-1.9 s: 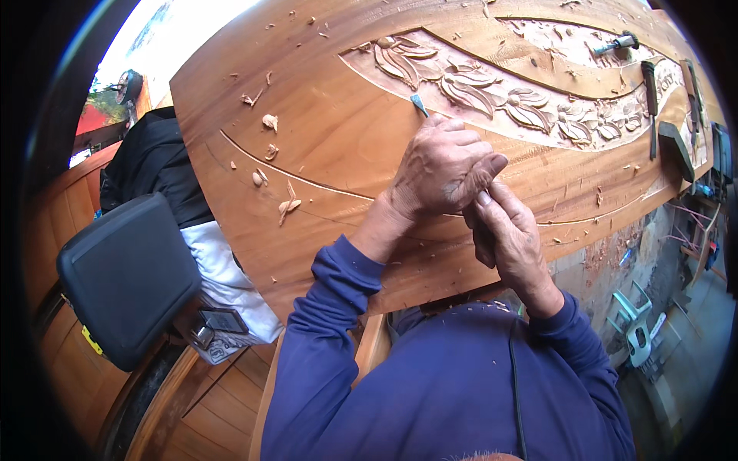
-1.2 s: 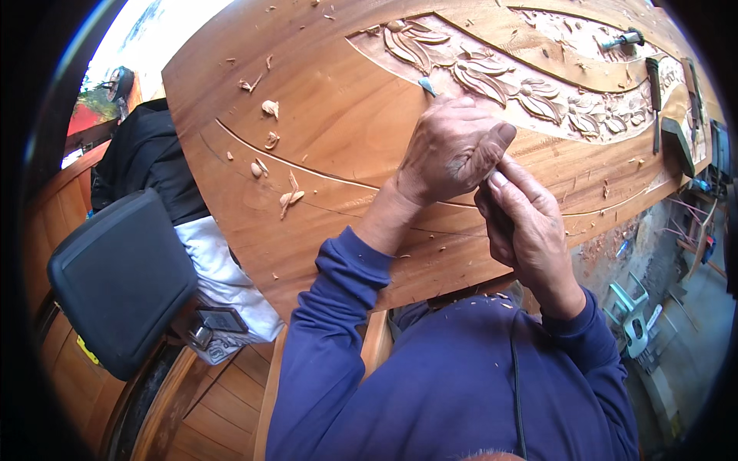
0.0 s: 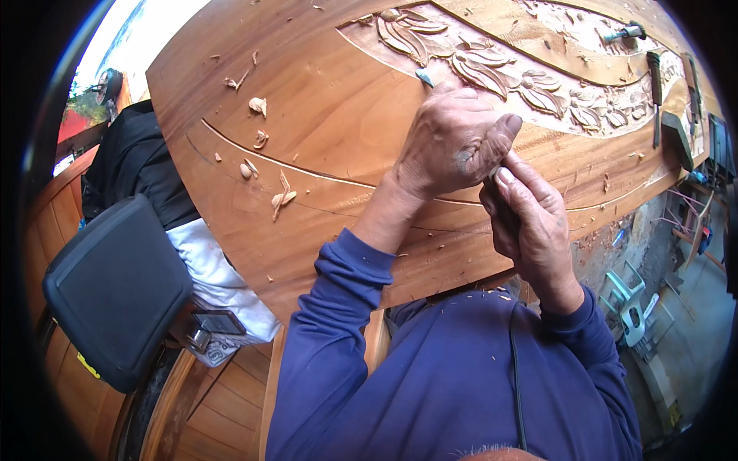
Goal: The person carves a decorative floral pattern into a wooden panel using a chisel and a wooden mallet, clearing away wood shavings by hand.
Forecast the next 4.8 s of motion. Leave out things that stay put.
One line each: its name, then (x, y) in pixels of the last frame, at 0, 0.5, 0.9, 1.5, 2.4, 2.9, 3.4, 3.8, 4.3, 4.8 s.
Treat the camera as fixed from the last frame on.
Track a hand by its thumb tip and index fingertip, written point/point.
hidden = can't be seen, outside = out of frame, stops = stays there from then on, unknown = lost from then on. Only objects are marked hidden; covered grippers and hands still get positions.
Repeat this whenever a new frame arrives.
wooden-handled carving chisel: (477, 151) (486, 148) (487, 144) (481, 132) (492, 110) (493, 122) (485, 112) (485, 115) (466, 104) (463, 109)
left hand: (515, 122)/(486, 141) (531, 149)/(504, 145) (517, 106)/(493, 127) (500, 88)/(484, 113) (503, 69)/(487, 90) (518, 82)/(495, 102) (497, 61)/(481, 88) (497, 68)/(484, 91) (479, 49)/(471, 79) (467, 57)/(464, 87)
right hand: (505, 174)/(485, 147) (506, 182)/(494, 154) (513, 157)/(495, 132) (502, 150)/(479, 120) (524, 116)/(499, 92) (521, 133)/(498, 117) (513, 123)/(490, 108) (515, 124)/(491, 105) (496, 113)/(475, 93) (492, 130)/(468, 105)

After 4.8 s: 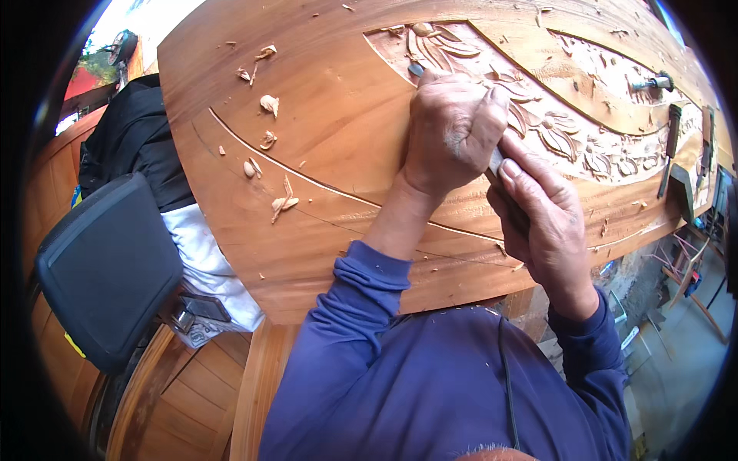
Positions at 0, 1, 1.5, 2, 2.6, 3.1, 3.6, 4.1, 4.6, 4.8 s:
wooden-handled carving chisel: (482, 146) (509, 164) (505, 160) (494, 160) (479, 148) (465, 140) (461, 140) (457, 122) (460, 145) (452, 147)
left hand: (497, 94)/(486, 121) (548, 183)/(517, 165) (538, 132)/(508, 150) (521, 117)/(495, 139) (498, 94)/(483, 122) (477, 83)/(470, 115) (465, 84)/(472, 121) (494, 109)/(486, 104) (493, 114)/(470, 132) (478, 103)/(455, 128)
right hand: (507, 174)/(487, 142) (535, 194)/(520, 191) (525, 182)/(506, 172) (513, 174)/(493, 148) (497, 162)/(479, 134) (487, 160)/(472, 131) (474, 162)/(461, 138) (473, 151)/(463, 124) (476, 167)/(456, 145) (463, 164)/(444, 137)

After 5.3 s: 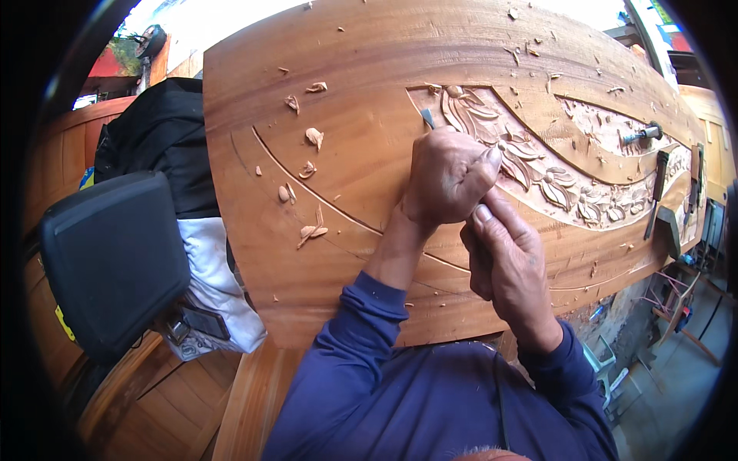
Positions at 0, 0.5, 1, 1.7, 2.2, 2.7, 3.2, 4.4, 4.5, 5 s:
wooden-handled carving chisel: (468, 192) (462, 180) (462, 169) (471, 183) (457, 170) (421, 170) (535, 148) (567, 238) (529, 254) (539, 247)
left hand: (496, 154)/(471, 178) (490, 140)/(469, 165) (491, 133)/(467, 159) (497, 155)/(471, 169) (485, 127)/(468, 154) (435, 144)/(439, 154) (493, 168)/(498, 95) (451, 188)/(438, 155) (524, 255)/(528, 229) (568, 231)/(549, 228)
right hand: (482, 207)/(471, 178) (475, 193)/(463, 166) (474, 189)/(460, 161) (481, 203)/(468, 175) (475, 188)/(462, 158) (437, 201)/(440, 152) (538, 204)/(543, 157) (565, 267)/(572, 235) (540, 289)/(538, 254) (551, 255)/(537, 236)

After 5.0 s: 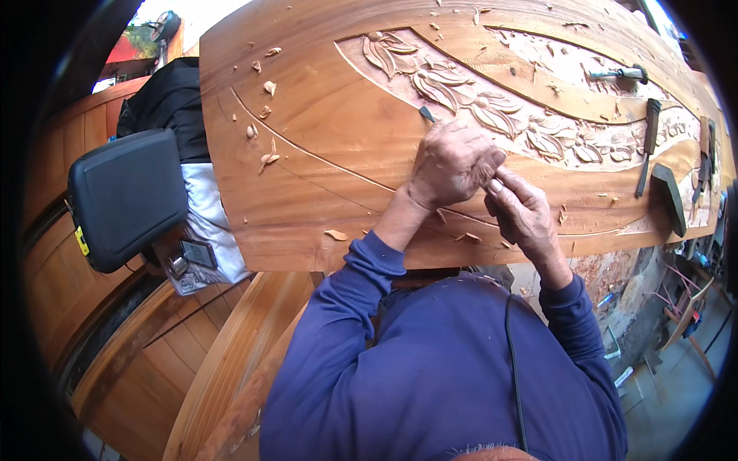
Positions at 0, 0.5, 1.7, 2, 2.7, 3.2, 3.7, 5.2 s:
wooden-handled carving chisel: (477, 175) (458, 128) (466, 107) (467, 78) (465, 106) (471, 106) (457, 118) (499, 185)
left hand: (504, 156)/(486, 155) (472, 96)/(464, 113) (473, 83)/(468, 88) (479, 74)/(478, 70) (462, 77)/(466, 91) (476, 94)/(473, 87) (456, 84)/(461, 95) (523, 163)/(508, 167)
right hand: (493, 186)/(481, 168) (477, 136)/(465, 121) (487, 106)/(471, 97) (493, 96)/(476, 71) (490, 106)/(473, 97) (496, 118)/(481, 104) (478, 132)/(463, 115) (519, 203)/(508, 184)

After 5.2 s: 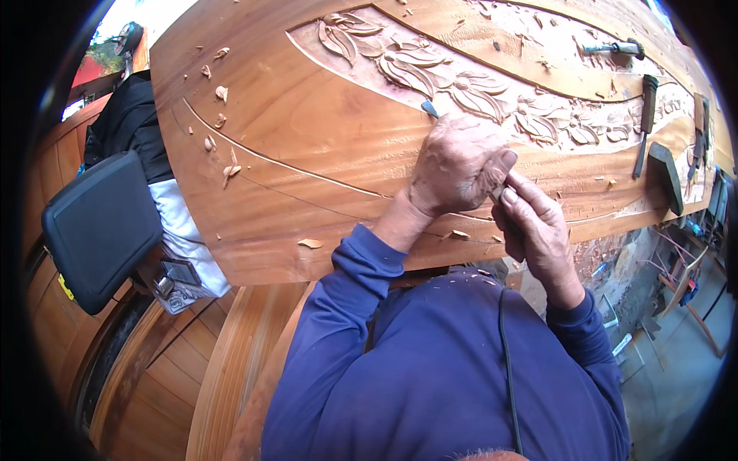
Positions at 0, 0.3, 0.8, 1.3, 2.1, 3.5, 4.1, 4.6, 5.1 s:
wooden-handled carving chisel: (485, 179) (484, 183) (482, 171) (483, 149) (481, 142) (505, 159) (504, 159) (507, 160) (493, 41)
left hand: (513, 155)/(495, 157) (510, 153)/(491, 161) (503, 135)/(488, 151) (502, 116)/(489, 128) (483, 99)/(479, 120) (524, 173)/(518, 141) (519, 130)/(506, 133) (518, 129)/(504, 135) (400, 32)/(390, 39)
right hand: (509, 196)/(496, 174) (508, 200)/(494, 171) (502, 189)/(487, 161) (514, 164)/(492, 144) (508, 148)/(487, 130) (528, 176)/(511, 156) (529, 169)/(510, 151) (533, 172)/(515, 151) outside

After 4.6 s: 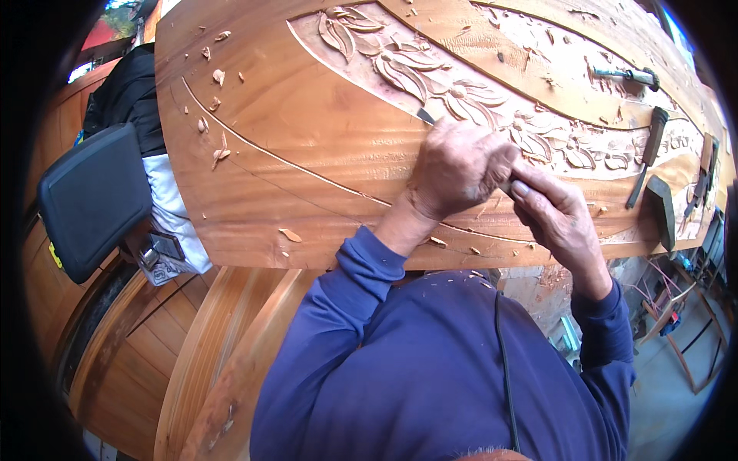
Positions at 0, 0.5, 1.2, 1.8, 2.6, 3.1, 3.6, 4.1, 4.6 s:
wooden-handled carving chisel: (494, 175) (494, 54) (378, 47) (392, 57) (422, 42) (489, 50) (446, 44) (462, 52) (526, 99)
left hand: (510, 146)/(495, 149) (397, 35)/(388, 40) outside outside outside outside outside outside outside
right hand: (520, 191)/(504, 167) (539, 10)/outside outside outside outside (520, 4)/(504, 2) outside outside (560, 93)/(596, 72)

